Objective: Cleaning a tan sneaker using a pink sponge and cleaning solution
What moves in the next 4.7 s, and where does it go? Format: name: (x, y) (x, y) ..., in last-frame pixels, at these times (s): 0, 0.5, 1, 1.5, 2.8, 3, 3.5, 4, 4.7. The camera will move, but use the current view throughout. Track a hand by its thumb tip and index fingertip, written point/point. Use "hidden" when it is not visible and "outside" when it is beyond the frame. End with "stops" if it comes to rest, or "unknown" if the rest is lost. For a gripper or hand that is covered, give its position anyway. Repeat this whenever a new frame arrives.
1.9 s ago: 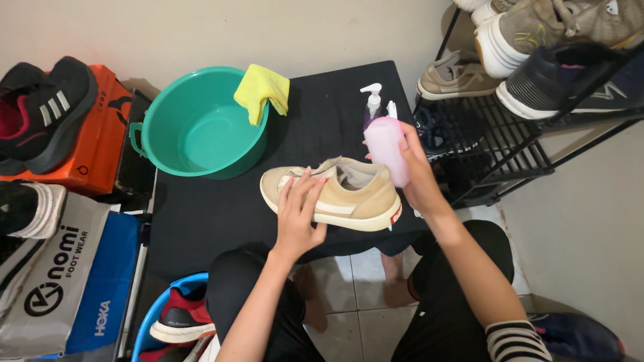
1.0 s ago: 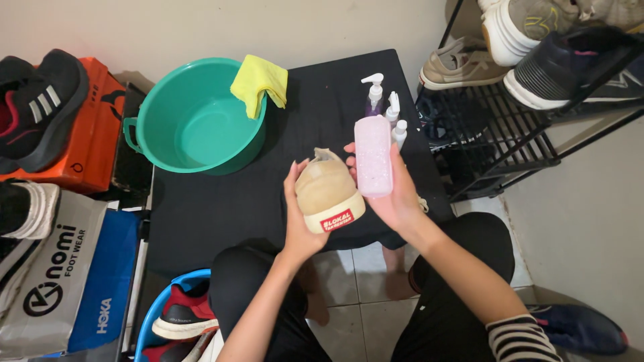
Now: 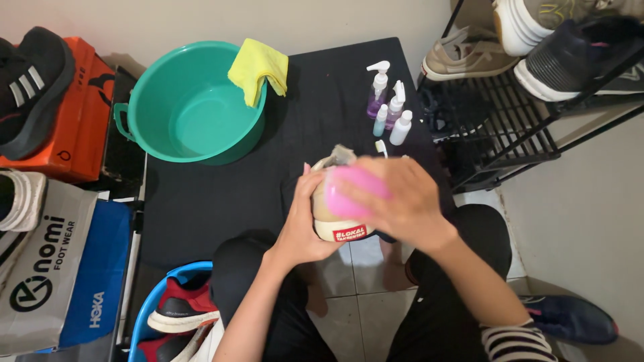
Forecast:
pink scrubbing sponge: (355, 192) (379, 142) (369, 167) (357, 175) (368, 166) (362, 167) (368, 155) (370, 175) (353, 149)
left hand: (353, 231)/(327, 173) (351, 231)/(323, 173) (348, 222)/(314, 169) (359, 231)/(313, 186) (353, 220)/(306, 176) (356, 223)/(309, 179) (358, 225)/(311, 182) (356, 223)/(311, 181) (349, 216)/(299, 177)
right hand: (346, 210)/(342, 179) (370, 155)/(376, 119) (370, 185)/(378, 136) (347, 192)/(357, 154) (358, 185)/(371, 130) (348, 185)/(367, 133) (356, 167)/(389, 109) (348, 200)/(372, 145) (346, 177)/(378, 105)

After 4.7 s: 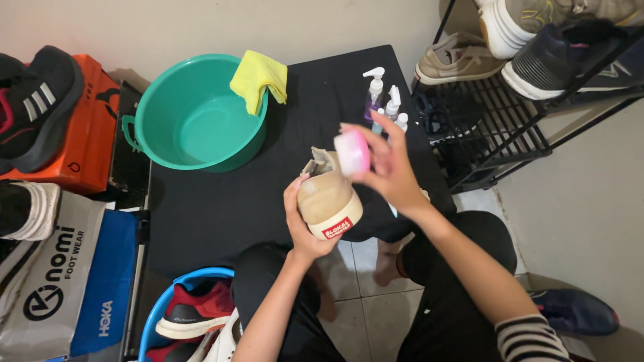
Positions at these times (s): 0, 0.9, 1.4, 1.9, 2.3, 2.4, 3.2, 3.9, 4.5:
pink scrubbing sponge: (352, 153) (350, 187) (352, 149) (358, 159) (354, 175) (341, 198) (339, 196) (345, 199) (377, 158)
right hand: (346, 180)/(374, 110) (358, 210)/(358, 146) (348, 174)/(356, 119) (360, 188)/(367, 120) (355, 203)/(357, 137) (348, 222)/(344, 160) (339, 218)/(336, 169) (344, 215)/(336, 196) (364, 178)/(377, 133)

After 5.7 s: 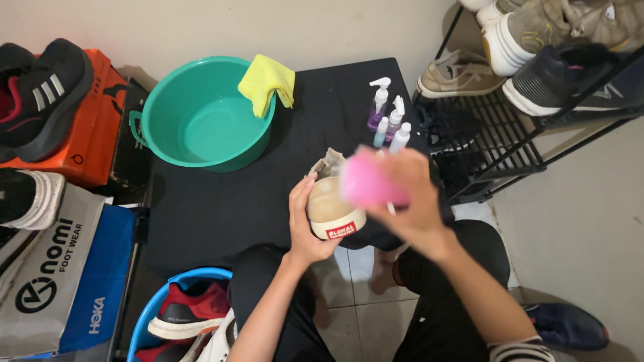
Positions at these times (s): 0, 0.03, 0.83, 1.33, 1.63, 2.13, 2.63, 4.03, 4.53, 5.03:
tan sneaker with red heel label: (333, 198) (331, 198) (293, 184) (292, 182) (290, 179) (288, 176) (286, 197) (293, 201) stops
pink scrubbing sponge: (370, 182) (363, 191) (332, 179) (338, 162) (340, 171) (335, 175) (340, 174) (313, 202) (311, 216) (315, 216)
left hand: (352, 226)/(313, 181) (352, 227)/(314, 182) (303, 214)/(257, 162) (302, 217)/(257, 161) (296, 206)/(253, 169) (297, 203)/(252, 180) (291, 219)/(245, 213) (297, 228)/(252, 223) (310, 234)/(260, 222) (307, 239)/(261, 225)
right hand: (351, 205)/(374, 158) (343, 216)/(363, 169) (318, 202)/(328, 154) (329, 179)/(357, 125) (329, 189)/(355, 132) (323, 191)/(344, 140) (327, 196)/(329, 153) (296, 227)/(300, 179) (293, 247)/(303, 190) (294, 246)/(311, 193)

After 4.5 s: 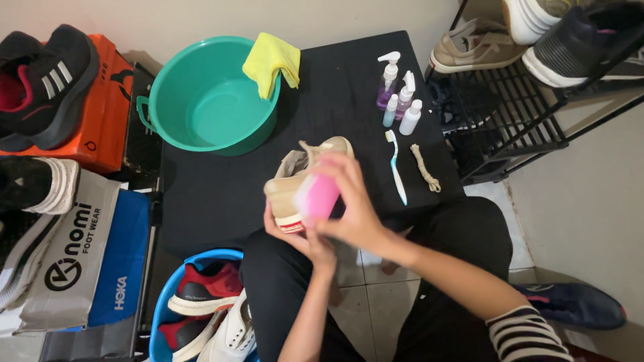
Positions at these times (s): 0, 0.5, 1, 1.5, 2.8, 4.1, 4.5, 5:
tan sneaker with red heel label: (301, 185) (301, 185) (296, 184) (298, 184) (296, 189) (287, 185) (288, 187) (297, 184)
pink scrubbing sponge: (317, 196) (321, 197) (328, 170) (339, 151) (324, 177) (330, 150) (323, 161) (340, 143)
left hand: (316, 214)/(266, 204) (314, 219)/(268, 206) (300, 221)/(261, 208) (295, 216)/(260, 204) (291, 219)/(261, 204) (261, 219)/(244, 214) (270, 220)/(251, 215) (278, 219)/(254, 213)
right hand: (299, 227)/(308, 170) (300, 226)/(316, 173) (313, 182)/(327, 151) (324, 159)/(338, 133) (322, 199)/(307, 162) (313, 160)/(326, 136) (305, 173)/(319, 145) (327, 148)/(337, 130)

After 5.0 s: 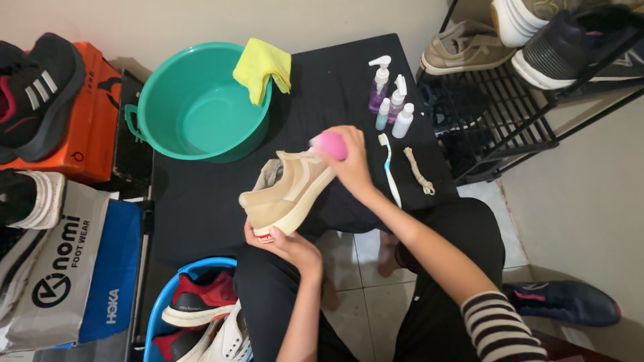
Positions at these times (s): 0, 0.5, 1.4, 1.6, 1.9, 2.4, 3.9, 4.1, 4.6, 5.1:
pink scrubbing sponge: (329, 147) (322, 168) (309, 199) (326, 156) (313, 189) (322, 163) (303, 192) (339, 141) (325, 160) (352, 150)
left hand: (268, 226)/(244, 220) (261, 227)/(243, 221) (261, 228)/(241, 223) (258, 228)/(240, 223) (260, 228)/(239, 223) (251, 229)/(231, 226) (232, 230)/(222, 218) (233, 228)/(224, 215) (240, 228)/(229, 216) (218, 225)/(215, 212)
right hand: (317, 152)/(326, 134) (305, 179)/(316, 151) (295, 228)/(297, 182) (310, 165)/(322, 144) (295, 208)/(304, 170) (303, 173)/(320, 149) (287, 213)/(294, 175) (328, 143)/(340, 130) (312, 163)/(317, 149) (356, 113)/(344, 128)

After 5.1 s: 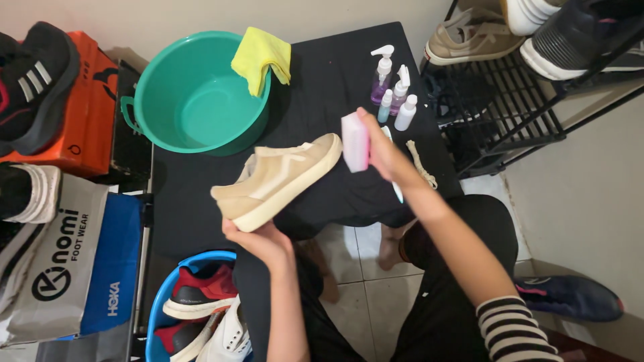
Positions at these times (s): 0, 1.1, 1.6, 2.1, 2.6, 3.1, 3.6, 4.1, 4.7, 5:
tan sneaker with red heel label: (277, 182) (272, 188) (266, 194) (269, 202) (252, 207) (256, 206) (259, 206) (263, 206) (248, 210) (253, 209)
pink scrubbing sponge: (355, 142) (371, 163) (394, 134) (333, 177) (359, 161) (336, 202) (353, 180) (362, 149) (353, 180) (354, 186)
left hand: (221, 218)/(217, 206) (263, 206)/(241, 201) (264, 200)/(239, 199) (274, 210)/(250, 203) (242, 223)/(236, 202) (256, 224)/(248, 203) (258, 222)/(250, 199) (262, 218)/(248, 200) (239, 230)/(233, 203) (246, 228)/(242, 202)
right hand: (359, 104)/(346, 119) (381, 118)/(343, 142) (426, 97)/(397, 107) (313, 207)/(309, 160) (338, 174)/(344, 138) (319, 239)/(313, 187) (335, 204)/(341, 159) (341, 164)/(352, 130) (335, 210)/(334, 160) (335, 220)/(335, 167)

